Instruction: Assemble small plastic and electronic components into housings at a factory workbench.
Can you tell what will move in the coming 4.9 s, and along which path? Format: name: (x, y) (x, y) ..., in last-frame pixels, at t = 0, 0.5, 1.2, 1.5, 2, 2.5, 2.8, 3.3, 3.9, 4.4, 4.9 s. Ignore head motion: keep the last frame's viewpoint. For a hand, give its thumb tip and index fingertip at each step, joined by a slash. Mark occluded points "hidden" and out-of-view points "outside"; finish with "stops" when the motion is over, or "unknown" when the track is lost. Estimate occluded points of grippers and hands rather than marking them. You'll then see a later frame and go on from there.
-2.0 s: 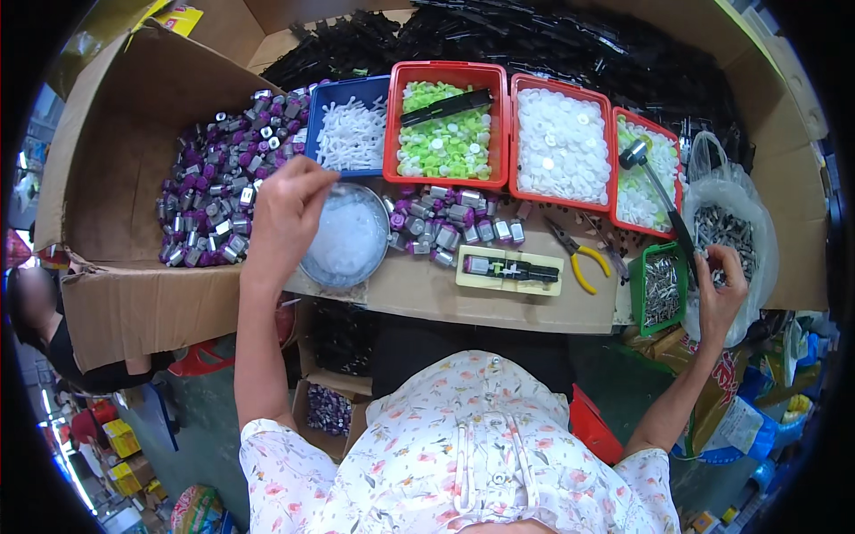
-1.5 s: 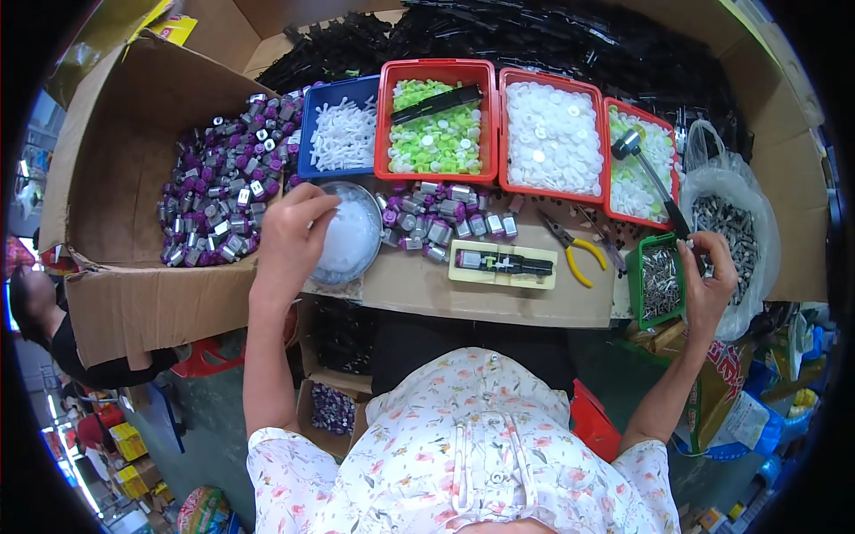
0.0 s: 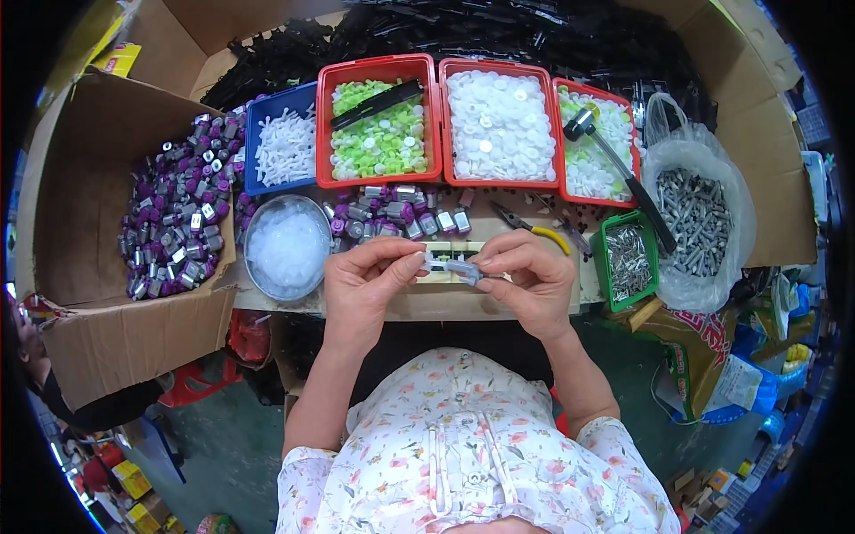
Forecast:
small white plastic rod: (433, 263) (440, 264) (464, 266) (457, 263) (474, 268) (479, 257) (472, 257) (467, 258) hidden hidden hidden
small gray plastic sleeve: (464, 270) (463, 271) (488, 275) (496, 274) (503, 277) (504, 264) (497, 264) (488, 261) (487, 261) (489, 261) (494, 259)
left hand: (417, 259)/(419, 246) (424, 262)/(426, 249) (448, 269)/(452, 255) (437, 266)/(443, 255) (450, 271)/(454, 257) (444, 269)/(448, 247) (453, 283)/(458, 268) (450, 282)/(458, 268) (460, 270)/(467, 254) stops
right hand: (475, 287)/(481, 268) (480, 288)/(480, 267) (491, 295)/(492, 266) (503, 292)/(504, 265) (505, 294)/(509, 268) (514, 284)/(514, 259) (509, 282)/(508, 259) (502, 279)/(500, 256) (496, 279)/(496, 257) (502, 281)/(501, 258) (526, 236)/(524, 209)

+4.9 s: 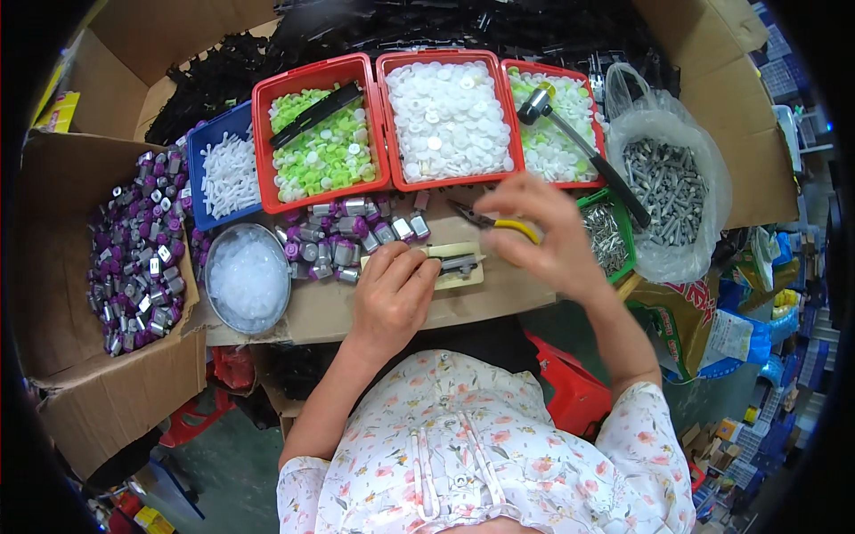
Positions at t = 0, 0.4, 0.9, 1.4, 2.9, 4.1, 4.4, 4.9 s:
mallet with black handle: (586, 150) (586, 150) (586, 150) (586, 150) (586, 150) (528, 293) (522, 300) (518, 296)
black plastic housing cover: hidden hidden (424, 29) (422, 247) (440, 267) (433, 285) stops
left hand: (430, 274)/(435, 261) (431, 278)/(431, 261) (392, 260)/(381, 227) (389, 258)/(382, 220) (427, 283)/(430, 264) stops
right hand: (489, 234)/(484, 205) (463, 35)/(460, 26) (471, 44)/(468, 31) (472, 242)/(464, 213) (482, 255)/(479, 228) (539, 297)/(532, 268) (530, 304)/(526, 272) (521, 304)/(511, 270)

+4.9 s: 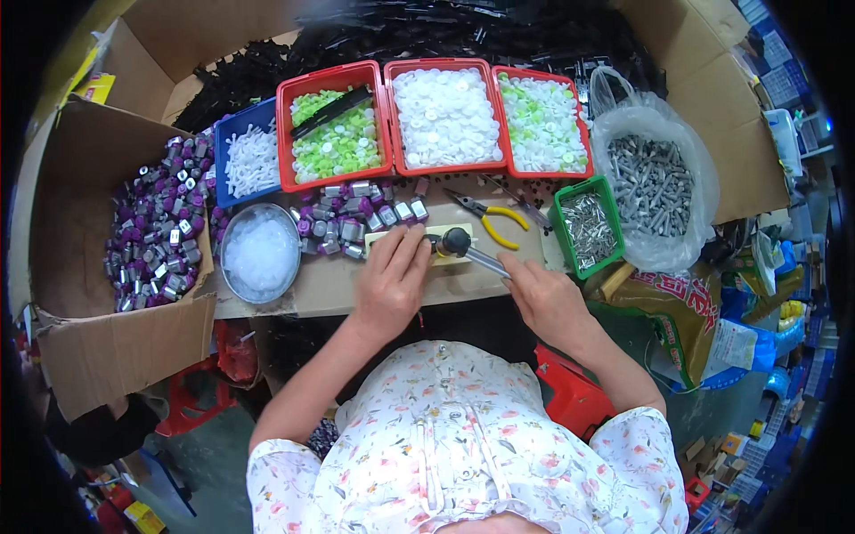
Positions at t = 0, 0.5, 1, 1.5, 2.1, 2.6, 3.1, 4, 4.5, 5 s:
mallet with black handle: (508, 274) (479, 264) (480, 266) (545, 265) (561, 196) (575, 151) stops
yellow-handled pliers: (486, 214) (486, 214) (486, 214) (486, 214) (486, 214) (486, 214) (490, 220) (483, 261) (484, 281) (463, 306)
black housing with motor and gears: (433, 246) (433, 246) (433, 246) (433, 246) (433, 246) (429, 225) (397, 259) (413, 270) (422, 279) (389, 340)
black plastic housing cover: (433, 243) (433, 243) (433, 243) (433, 243) (433, 243) (437, 221) (398, 254) (414, 265) (421, 276) (390, 338)
left hand: (422, 264)/(427, 244) (434, 282)/(436, 261) (436, 281)/(437, 264) (423, 271)/(427, 253) (425, 267)/(429, 251) (416, 241)/(417, 213) (398, 243)/(400, 215) (435, 277)/(428, 251) (436, 288)/(439, 273) (397, 324)/(412, 331)
right hand: (513, 286)/(503, 252) (487, 277)/(470, 240) (491, 273)/(475, 242) (530, 277)/(531, 244) (563, 210)/(562, 185) (522, 212)/(531, 194) (505, 240)/(506, 230) (504, 282)/(496, 269) (504, 293)/(502, 289) (486, 310)/(485, 303)

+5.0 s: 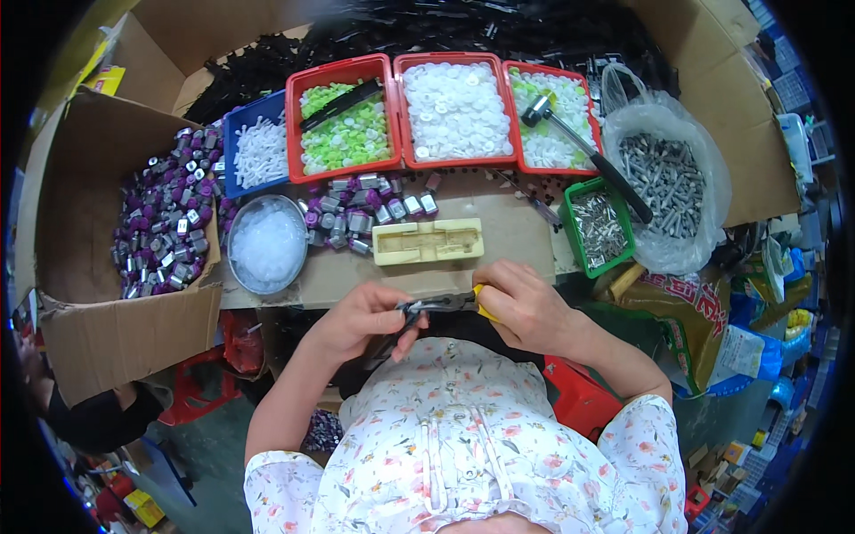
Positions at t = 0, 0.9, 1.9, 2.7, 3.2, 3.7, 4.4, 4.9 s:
yellow-handled pliers: (469, 302) (501, 217) stops
black plastic housing half: (341, 104) (356, 95) (401, 236) (418, 242) (418, 242) (427, 238) stops
small silver motor with purple cap: hidden hidden (358, 247) (360, 247) (365, 260) (389, 261) (388, 240) (396, 241)
left hand: (402, 318)/(417, 326) (344, 109)/(345, 80) (414, 248)/(412, 231) (363, 269)/(365, 251) (358, 271)/(360, 249) (382, 273)/(389, 241) (372, 261)/(370, 235) (391, 263)/(393, 242)
right hand: (493, 307)/(492, 300) (509, 249)/(513, 219) (440, 258)/(428, 239) (462, 246)/(443, 230) (462, 244)/(444, 229) (410, 280)/(401, 247) (410, 253)/(406, 232) (411, 254)/(408, 236)

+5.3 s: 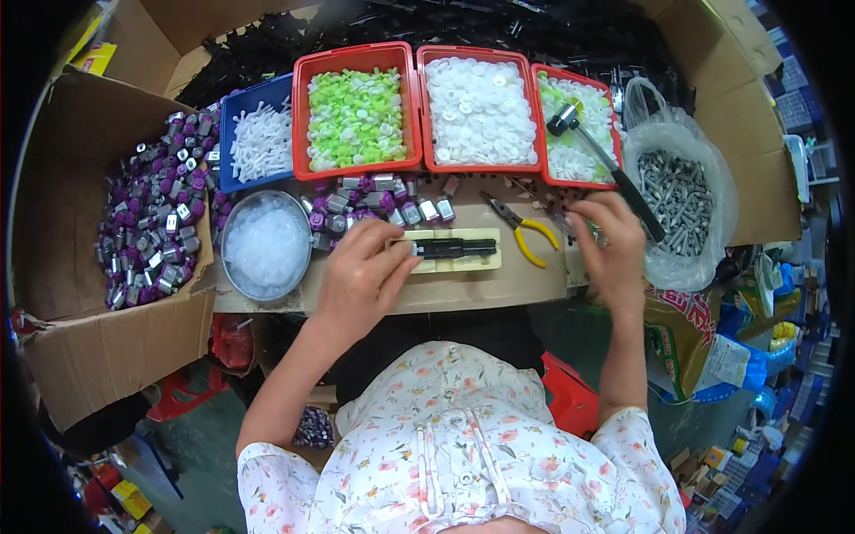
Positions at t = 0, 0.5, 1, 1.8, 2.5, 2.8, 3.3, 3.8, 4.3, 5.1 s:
thin metal pin: hidden hidden (584, 216) (530, 208) (458, 211) (462, 208) (458, 220) (455, 234) (444, 244) hidden
small white plastic gear: hidden hidden hidden hidden (395, 168) (406, 178) (446, 213) (443, 234) (439, 240) (436, 249)
left hand: (410, 259)/(409, 242) (460, 137)/(457, 133) (459, 136)/(460, 131) (357, 133)/(357, 123) (393, 170)/(387, 156) (402, 179)/(399, 166) (438, 222)/(437, 203) (435, 240)/(436, 222) (422, 244)/(431, 241) (420, 268)/(414, 233)
right hand: (572, 222)/(576, 211) (615, 235)/(616, 229) (597, 226)/(599, 221) (541, 216)/(543, 209) (471, 215)/(471, 207) (470, 215)/(472, 208) (467, 229)/(472, 219) (466, 240)/(471, 232) (453, 252)/(454, 238) (452, 252)/(447, 241)

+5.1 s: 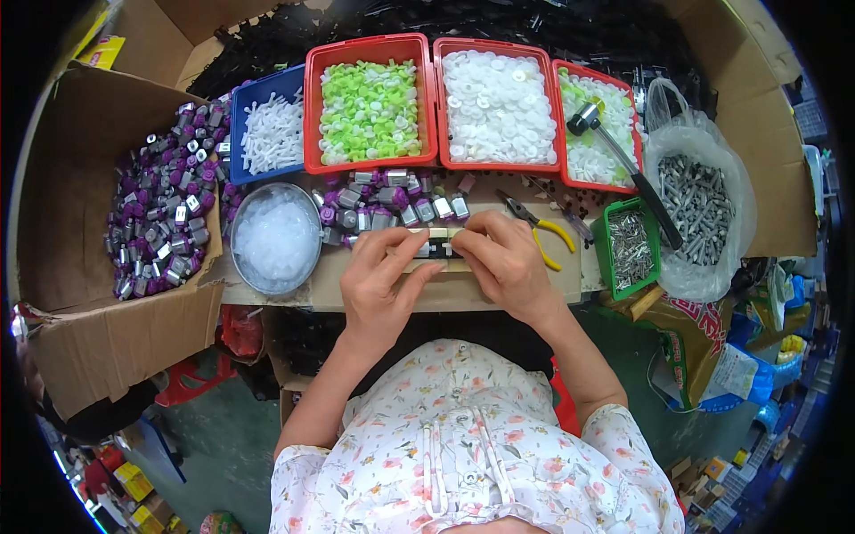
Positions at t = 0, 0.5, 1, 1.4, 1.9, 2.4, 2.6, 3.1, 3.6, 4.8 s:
thin metal pin: hidden hidden hidden hidden hidden hidden (606, 230) (522, 210) (541, 246) (478, 285)
white plastic disc gear: hidden hidden hidden hidden hidden hidden hidden (509, 208) (537, 240) (477, 293)
left hand: (430, 267)/(426, 231) (424, 271)/(430, 249) (427, 273)/(439, 253) (435, 265)/(437, 250) (489, 149)/(494, 138) (488, 145)/(487, 146) (490, 146)/(487, 147) (502, 195)/(505, 193) (520, 227)/(524, 227) (480, 300)/(486, 258)
right hand: (464, 252)/(459, 241) (459, 256)/(450, 242) (457, 250)/(454, 237) (599, 232)/(604, 226) (630, 240)/(633, 237) (630, 244)/(634, 239) (613, 236)/(615, 229) (532, 213)/(537, 202) (548, 247)/(558, 236) (496, 296)/(492, 283)

